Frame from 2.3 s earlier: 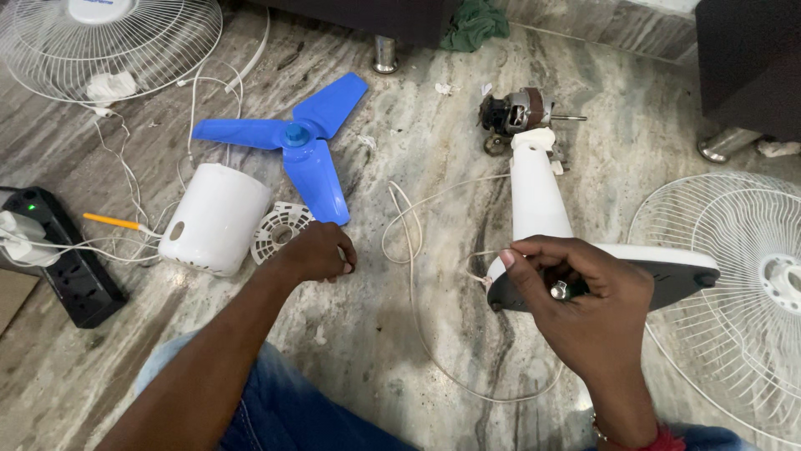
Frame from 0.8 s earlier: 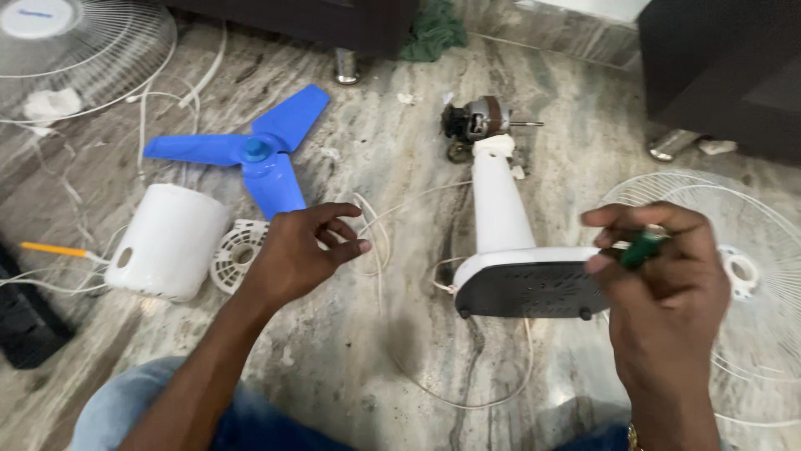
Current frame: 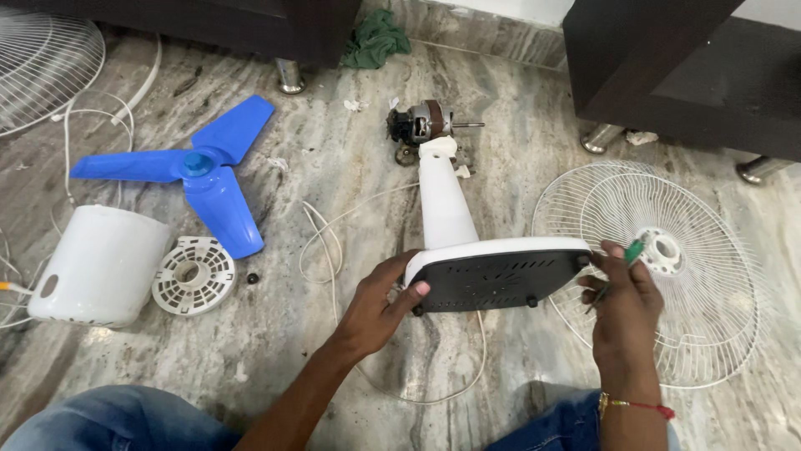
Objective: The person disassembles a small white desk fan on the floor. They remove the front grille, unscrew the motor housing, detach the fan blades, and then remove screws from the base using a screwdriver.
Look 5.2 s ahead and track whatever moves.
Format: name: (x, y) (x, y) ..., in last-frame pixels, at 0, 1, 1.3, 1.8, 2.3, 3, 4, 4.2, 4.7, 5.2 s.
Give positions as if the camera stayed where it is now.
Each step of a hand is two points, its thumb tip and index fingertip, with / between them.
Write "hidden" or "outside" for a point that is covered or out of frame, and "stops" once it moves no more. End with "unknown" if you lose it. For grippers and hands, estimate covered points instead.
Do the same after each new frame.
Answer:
white fan stand with black base plate: (494, 276) (446, 236) (440, 229) (439, 229) (440, 227) (443, 229) (440, 228) (442, 229) (446, 227) (453, 230)
green screwdriver: (623, 263) (643, 239) (664, 255) (650, 261) (625, 255) (623, 256) (591, 255) (595, 252) (615, 247) (616, 243)
left hand: (428, 284)/(417, 250) (337, 201)/(349, 243) (331, 197)/(354, 233) (329, 194)/(356, 230) (329, 198)/(356, 230) (331, 199)/(361, 232) (329, 198)/(358, 232) (330, 199)/(361, 230) (335, 200)/(361, 233) (347, 201)/(362, 236)
right hand: (614, 252)/(601, 246) (663, 220)/(644, 198) (651, 243)/(682, 222) (649, 242)/(686, 260) (607, 235)/(660, 269) (602, 237)/(658, 270) (562, 236)/(617, 267) (559, 231)/(620, 258) (583, 222)/(642, 242) (593, 225)/(661, 230)

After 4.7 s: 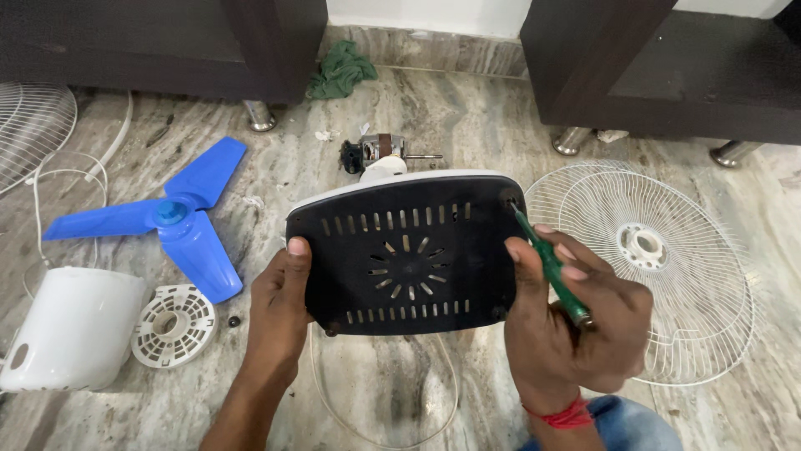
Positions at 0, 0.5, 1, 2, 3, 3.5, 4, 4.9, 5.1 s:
green screwdriver: (551, 266) (553, 261) (557, 264) (541, 248) (545, 255) (554, 258) stops
left hand: (294, 244)/(328, 271) (304, 244)/(328, 274) (296, 241)/(327, 268) (283, 241)/(324, 252) (300, 247)/(332, 269) (300, 248)/(331, 272) (295, 249)/(330, 270) (294, 246)/(330, 260) (294, 247)/(331, 262)
right hand: (520, 243)/(573, 259) (534, 244)/(587, 246) (550, 228)/(659, 216) (538, 270)/(583, 275) (534, 267)/(567, 279) (532, 272)/(576, 280) (552, 284)/(599, 303) (536, 285)/(584, 304) (548, 278)/(605, 276)

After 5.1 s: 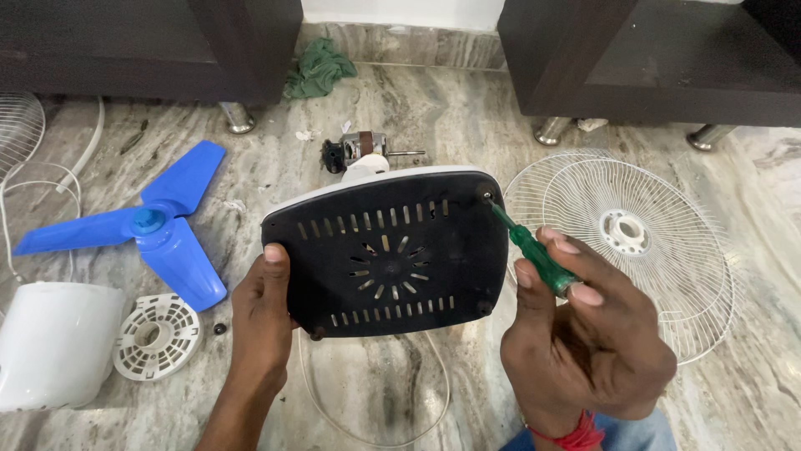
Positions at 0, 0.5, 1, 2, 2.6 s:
right hand: (525, 269)/(579, 265) (526, 271)/(560, 275) (534, 266)/(583, 266) (546, 262)/(603, 269) (551, 266)/(580, 268)

